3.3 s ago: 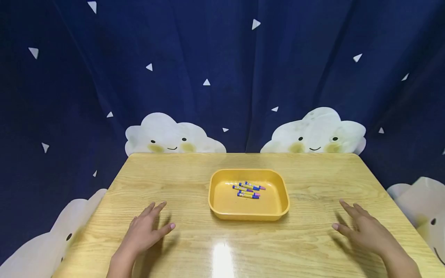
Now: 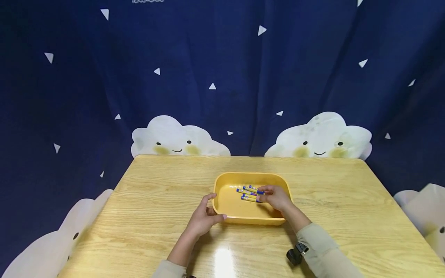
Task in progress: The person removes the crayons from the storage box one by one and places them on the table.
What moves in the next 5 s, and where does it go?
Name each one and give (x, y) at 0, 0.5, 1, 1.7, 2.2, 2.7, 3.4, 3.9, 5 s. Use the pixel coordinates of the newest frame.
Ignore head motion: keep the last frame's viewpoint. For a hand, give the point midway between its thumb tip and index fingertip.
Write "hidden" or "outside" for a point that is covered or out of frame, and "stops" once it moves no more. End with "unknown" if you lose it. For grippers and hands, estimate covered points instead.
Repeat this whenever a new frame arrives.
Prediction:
crayon with lilac tip: (252, 196) (252, 196) (254, 196) (251, 189) (261, 191) (277, 189) (300, 188) (314, 190) (311, 197)
right hand: (260, 194) (261, 198) (261, 202) (255, 192) (265, 192) (285, 190) (308, 188) (322, 191) (318, 197)

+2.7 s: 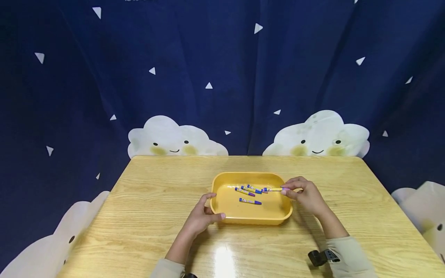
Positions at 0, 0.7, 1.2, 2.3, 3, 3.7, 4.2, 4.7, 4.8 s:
crayon with lilac tip: (275, 189) (298, 187) (312, 190) (310, 196) stops
right hand: (283, 189) (306, 188) (320, 190) (316, 196) (305, 196) (284, 193) (272, 191) (258, 192) (257, 194)

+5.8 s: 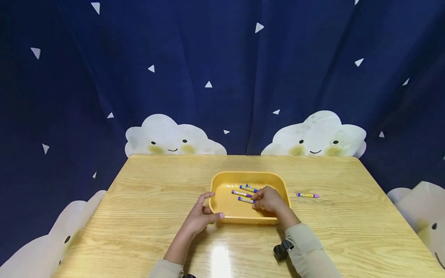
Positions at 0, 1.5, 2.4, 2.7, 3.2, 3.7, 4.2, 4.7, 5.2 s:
crayon with dark blue tip: (248, 201) (253, 193) (274, 192) (288, 194) (308, 193) (312, 206) stops
right hand: (254, 203) (261, 194) (284, 193) (296, 192) (317, 193) (320, 205) (318, 204) (320, 201) (307, 201)

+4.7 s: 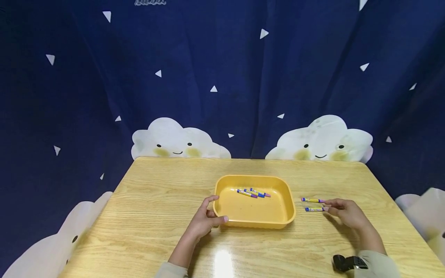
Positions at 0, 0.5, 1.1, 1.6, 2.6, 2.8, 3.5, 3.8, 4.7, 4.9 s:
right hand: (325, 205) (312, 205) (292, 193) (283, 183) (265, 191) (264, 196) (264, 201) (265, 201) (260, 191) (261, 190)

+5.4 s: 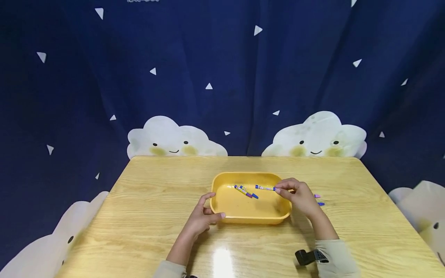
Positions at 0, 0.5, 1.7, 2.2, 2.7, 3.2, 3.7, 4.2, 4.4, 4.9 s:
crayon with pink tip: (268, 188) (287, 198) (318, 211) (318, 215) stops
right hand: (277, 189) (297, 198) (329, 210) (327, 213) (326, 214) (315, 202) (299, 193) (283, 189) (279, 186) (267, 184)

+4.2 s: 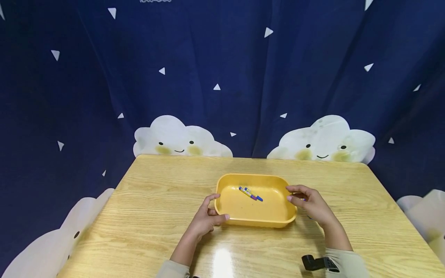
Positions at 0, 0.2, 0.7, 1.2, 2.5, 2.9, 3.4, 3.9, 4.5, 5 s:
crayon with bright blue tip: (254, 195) (254, 195) (254, 195) (254, 195) (254, 195) (253, 190) (253, 184) (263, 195) (295, 215) (319, 226)
right hand: (289, 192) (285, 189) (273, 187) (266, 190) (262, 199) (262, 192) (263, 186) (275, 198) (307, 217) (333, 228)

